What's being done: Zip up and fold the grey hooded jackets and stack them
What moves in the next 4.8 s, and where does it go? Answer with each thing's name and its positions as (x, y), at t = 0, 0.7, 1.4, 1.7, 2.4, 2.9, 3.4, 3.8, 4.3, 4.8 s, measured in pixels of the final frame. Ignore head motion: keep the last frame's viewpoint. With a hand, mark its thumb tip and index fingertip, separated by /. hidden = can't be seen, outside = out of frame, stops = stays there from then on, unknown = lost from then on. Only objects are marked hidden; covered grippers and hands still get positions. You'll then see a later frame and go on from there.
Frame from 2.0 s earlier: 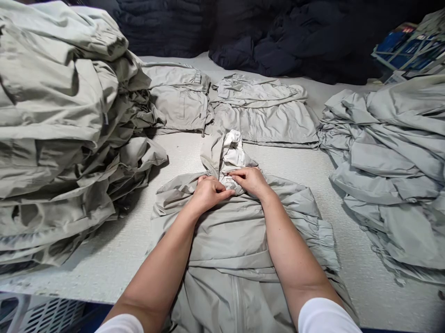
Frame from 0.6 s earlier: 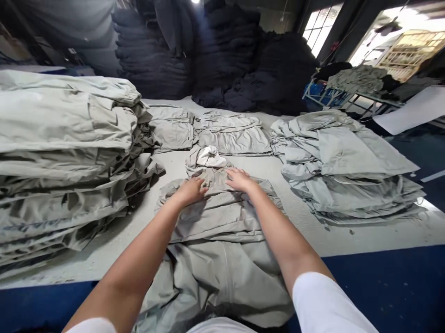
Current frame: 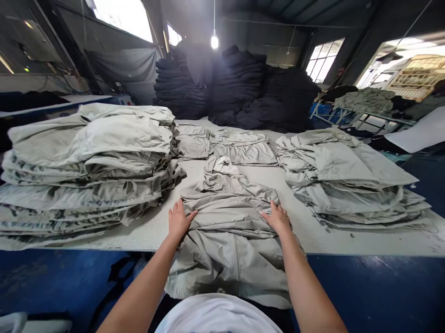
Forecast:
grey hooded jacket: (228, 231) (246, 194) (411, 114) (341, 175) (334, 160) (340, 159) stops
grey hooded jacket: (242, 148) (242, 148) (242, 148) (242, 148) (242, 148) (244, 146) (242, 150) (246, 161) (239, 237) (230, 238)
left hand: (194, 210)/(182, 198) (225, 150)/(222, 148) (358, 87)/(353, 89) (325, 140)/(315, 130) (254, 169)/(251, 158) (225, 162)/(227, 161) (219, 164)/(221, 165) (192, 164)/(195, 157) (174, 289)/(190, 263) (193, 276)/(190, 280)
right hand: (262, 210)/(271, 200) (299, 173)/(303, 164) unknown

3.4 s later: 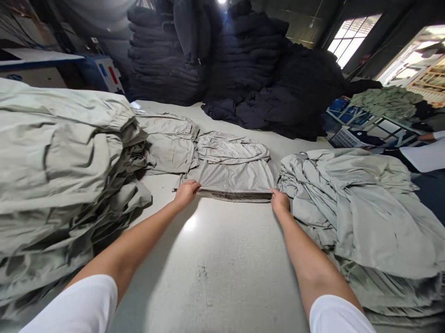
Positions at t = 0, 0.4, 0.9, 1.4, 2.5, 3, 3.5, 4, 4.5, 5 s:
grey hooded jacket: (233, 168) (226, 227) outside outside (195, 302) (190, 287) (187, 302) (187, 286) (185, 283) (182, 291)
left hand: (199, 187)/(202, 187) (134, 219)/(142, 205) outside outside outside/(152, 295) (151, 311)/(152, 281) (193, 235)/(195, 218) (189, 226)/(193, 218) (193, 226)/(197, 222) (187, 223)/(186, 228)

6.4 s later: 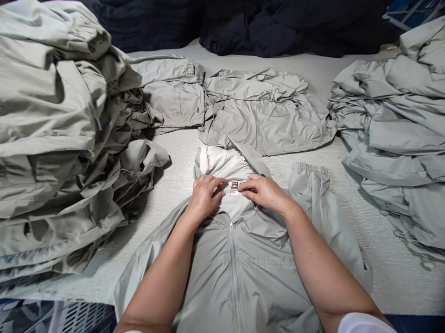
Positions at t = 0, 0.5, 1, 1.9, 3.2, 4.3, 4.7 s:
grey hooded jacket: (234, 250) (234, 249) (233, 251) (232, 251) (233, 254) (249, 258) outside
left hand: (222, 191)/(227, 182) (223, 190)/(230, 189) (214, 192)/(220, 190) (217, 178)/(221, 178) (231, 220)/(228, 172) (262, 260)/(262, 221) (255, 308)/(253, 241)
right hand: (243, 192)/(236, 191) (243, 189)/(238, 183) (249, 186)/(247, 186) (239, 185)/(232, 178) (236, 182)/(237, 183) (292, 181)/(305, 165) unknown

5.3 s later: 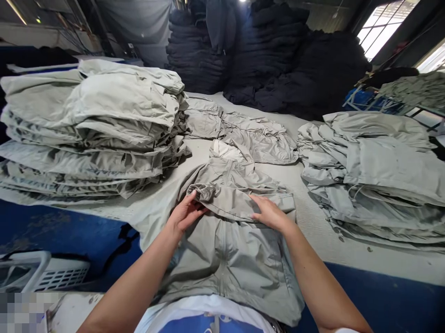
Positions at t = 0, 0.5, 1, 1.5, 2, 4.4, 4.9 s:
grey hooded jacket: (226, 227) (227, 222) (226, 225) (222, 227) (222, 226) (231, 218) (228, 228)
left hand: (197, 193)/(197, 193) (200, 196)/(192, 182) (218, 206)/(218, 189) (181, 200)/(179, 184) (157, 203)/(159, 204) (204, 212)/(211, 197) (184, 205)/(189, 196)
right hand: (254, 213)/(248, 199) (258, 213)/(253, 214) (239, 200)/(240, 188) (237, 206)/(236, 193) (224, 214)/(221, 199) unknown

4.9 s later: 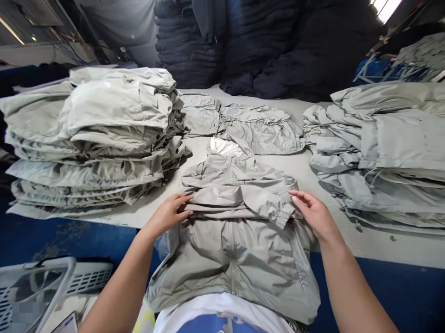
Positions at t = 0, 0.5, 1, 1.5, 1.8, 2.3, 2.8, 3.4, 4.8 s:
grey hooded jacket: (235, 227) (235, 225) (235, 225) (235, 225) (238, 221) (237, 216) (235, 212) (236, 205) (237, 203)
left hand: (188, 206)/(193, 197) (194, 187)/(198, 185) (203, 202)/(201, 201) (215, 191)/(217, 186) (221, 195)/(219, 183) (219, 196)/(219, 186) (227, 165)/(228, 156) (226, 167)/(228, 162) (230, 173)/(230, 169)
right hand: (292, 193)/(289, 191) (279, 219)/(272, 201) (286, 202)/(288, 193) (275, 186)/(272, 178) (266, 188)/(264, 182) (268, 190)/(266, 185) (238, 163)/(236, 156) (237, 165)/(234, 153) (236, 163)/(235, 151)

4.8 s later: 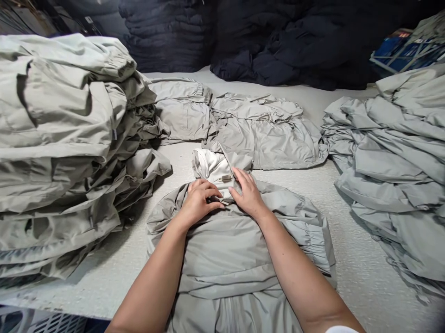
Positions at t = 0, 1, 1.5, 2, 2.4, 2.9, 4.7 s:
grey hooded jacket: (233, 259) (233, 260) (230, 259) (229, 274) (228, 280) (230, 259) outside
left hand: (223, 203)/(222, 197) (222, 199)/(223, 182) (222, 191)/(219, 176) (200, 217)/(199, 198) (179, 244)/(168, 224) unknown
right hand: (231, 187)/(230, 169) (237, 182)/(235, 169) (228, 186)/(223, 175) (251, 216)/(246, 197) (279, 236)/(300, 216) (284, 240)/(306, 216) outside

